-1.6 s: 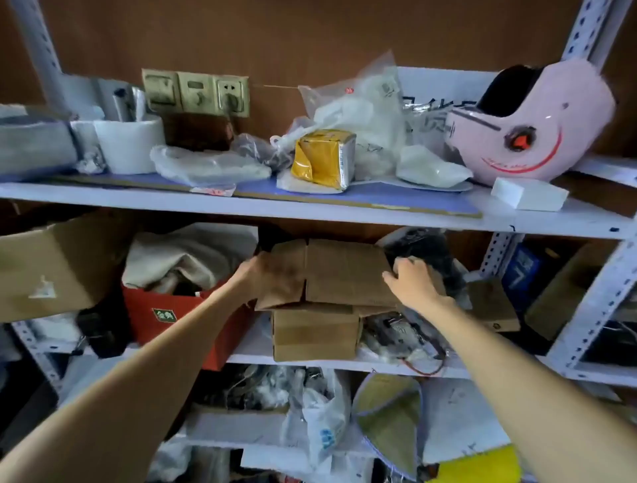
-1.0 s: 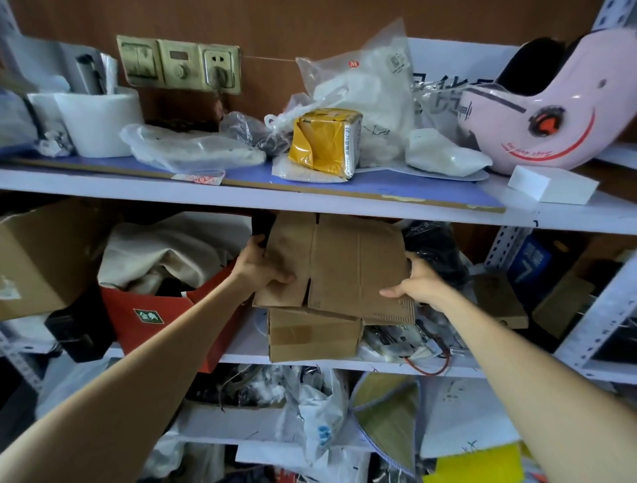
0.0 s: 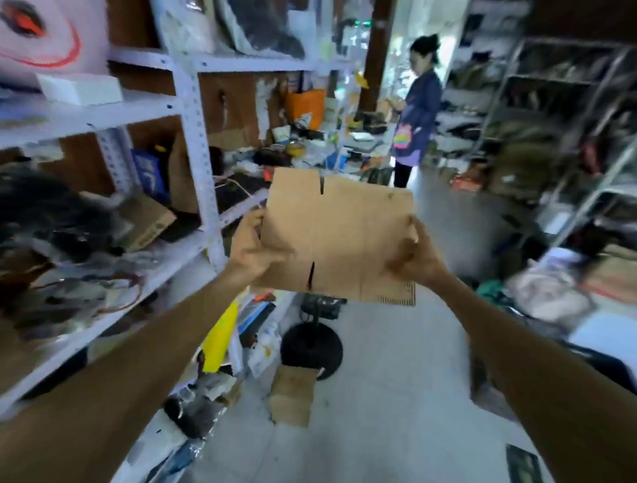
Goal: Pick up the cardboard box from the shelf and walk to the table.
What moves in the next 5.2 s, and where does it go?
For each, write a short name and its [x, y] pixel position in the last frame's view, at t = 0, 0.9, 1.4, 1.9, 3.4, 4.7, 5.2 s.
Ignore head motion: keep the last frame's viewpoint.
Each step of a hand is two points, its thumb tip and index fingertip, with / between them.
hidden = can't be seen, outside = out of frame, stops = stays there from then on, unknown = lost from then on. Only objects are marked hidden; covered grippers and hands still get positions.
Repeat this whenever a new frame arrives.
brown cardboard box: [338, 236] outside outside outside outside outside outside
left hand: [300, 257]/[270, 223] outside outside outside outside outside outside
right hand: [380, 276]/[404, 222] outside outside outside outside outside outside

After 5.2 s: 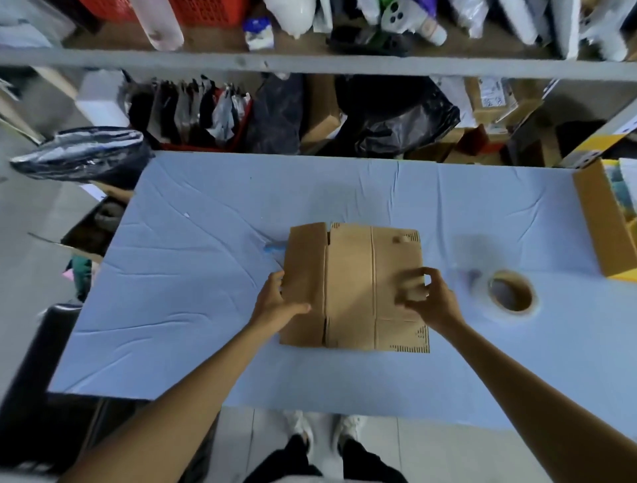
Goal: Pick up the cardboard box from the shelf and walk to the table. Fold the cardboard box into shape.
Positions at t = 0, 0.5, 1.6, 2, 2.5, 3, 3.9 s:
brown cardboard box: [353, 288] [355, 301] [354, 258] [356, 263] [355, 268] [357, 279] [362, 261]
left hand: [313, 307]/[286, 275] [322, 304]/[307, 302] [312, 270]/[294, 214] [313, 255]/[309, 246] [306, 252]/[300, 244] [310, 263]/[304, 236] [322, 251]/[312, 241]
right hand: [394, 304]/[417, 274] [392, 283]/[402, 285] [402, 257]/[424, 207] [400, 264]/[402, 240] [408, 251]/[407, 242] [415, 267]/[413, 238] [414, 251]/[418, 244]

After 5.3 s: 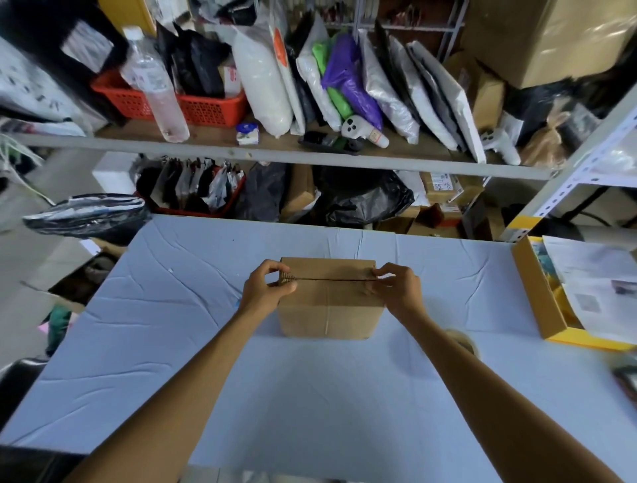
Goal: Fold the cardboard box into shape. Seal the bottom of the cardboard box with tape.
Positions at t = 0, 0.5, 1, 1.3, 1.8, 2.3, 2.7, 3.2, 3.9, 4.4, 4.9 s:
roll of clear tape: [459, 347] [459, 347] [451, 346] [444, 272] [381, 238] [373, 238] [404, 255] [398, 262] [404, 261] [419, 278] [411, 289]
left hand: [294, 282]/[288, 272] [300, 271]/[292, 249] [290, 274]/[292, 246] [317, 250]/[321, 224] [346, 249]/[345, 225] [329, 229]/[327, 231] [303, 231]/[307, 233] [298, 249]/[295, 246] [282, 242]/[280, 241] [267, 241]/[263, 245] [256, 257]/[253, 265]
right hand: [366, 284]/[371, 280] [397, 279]/[409, 278] [440, 367]/[445, 345] [441, 306]/[439, 290] [405, 268]/[386, 244] [395, 262]/[378, 231] [382, 253]/[399, 245] [379, 266]/[406, 259] [389, 268]/[405, 256] [386, 265]/[408, 258] [398, 284]/[402, 284]

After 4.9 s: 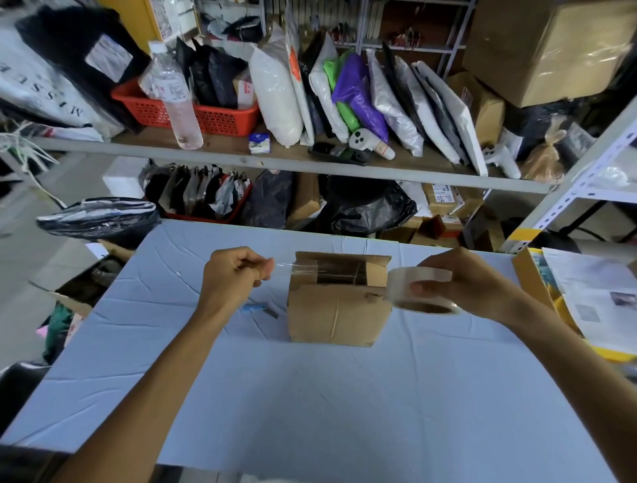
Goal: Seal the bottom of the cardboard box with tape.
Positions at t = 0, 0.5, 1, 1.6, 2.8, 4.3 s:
left hand: [272, 258]/[270, 265] [295, 283]/[284, 284] [289, 284]/[282, 285] [292, 281]/[283, 282] [291, 283]/[287, 285] [294, 276]/[290, 284]
right hand: [409, 286]/[413, 287] [394, 280]/[415, 257] [387, 282]/[410, 263] [382, 284]/[403, 273] [381, 282]/[403, 270] [377, 291]/[381, 254]

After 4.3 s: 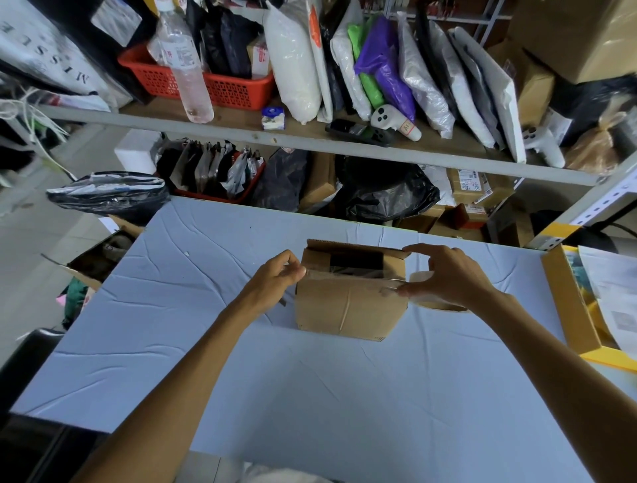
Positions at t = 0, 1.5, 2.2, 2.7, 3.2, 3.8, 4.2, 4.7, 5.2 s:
left hand: [303, 266]/[299, 274] [312, 254]/[302, 260] [311, 252]/[302, 258] [310, 254]/[301, 261] [305, 254]/[302, 263] [304, 258]/[294, 262] [329, 252]/[301, 253] [340, 263]/[302, 258] [336, 289]/[375, 268]
right hand: [393, 287]/[399, 247] [393, 276]/[428, 273] [394, 269]/[419, 269] [393, 266]/[417, 276] [393, 265]/[413, 275] [391, 267]/[411, 274] [388, 269]/[410, 276] [382, 270]/[412, 279] [383, 274]/[408, 276]

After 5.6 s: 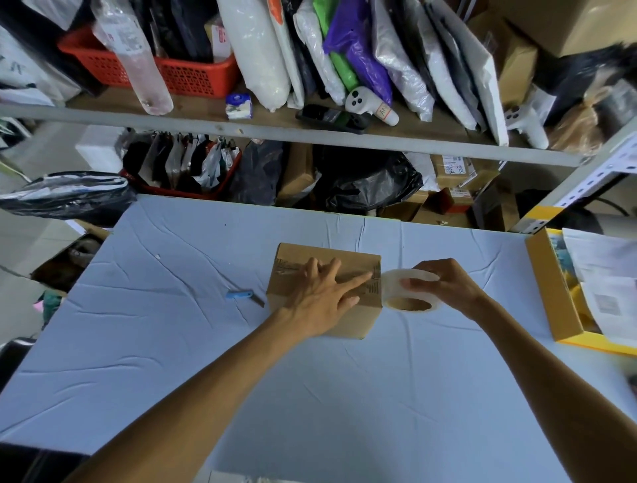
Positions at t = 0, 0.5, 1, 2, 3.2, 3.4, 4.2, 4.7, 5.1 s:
brown cardboard box: [324, 289] [326, 287] [324, 288] [334, 282] [303, 256] stops
roll of clear tape: [411, 291] [421, 306] [420, 321] [424, 322] [397, 301] [404, 305] [404, 309] [394, 311] [397, 312]
left hand: [355, 293]/[366, 270] [363, 284]/[370, 274] [367, 289]/[366, 287] [389, 301]/[383, 272] [320, 287]/[347, 246] [323, 283]/[348, 242] [321, 283]/[347, 244] [286, 272]/[275, 255] [252, 303]/[247, 289]
right hand: [400, 283]/[406, 285] [405, 293]/[412, 296] [393, 303]/[409, 304] [403, 311]/[399, 300] [379, 291]/[374, 282] [380, 288]/[376, 283] [385, 293]/[379, 288] [379, 292]/[371, 287] [381, 294]/[374, 288]

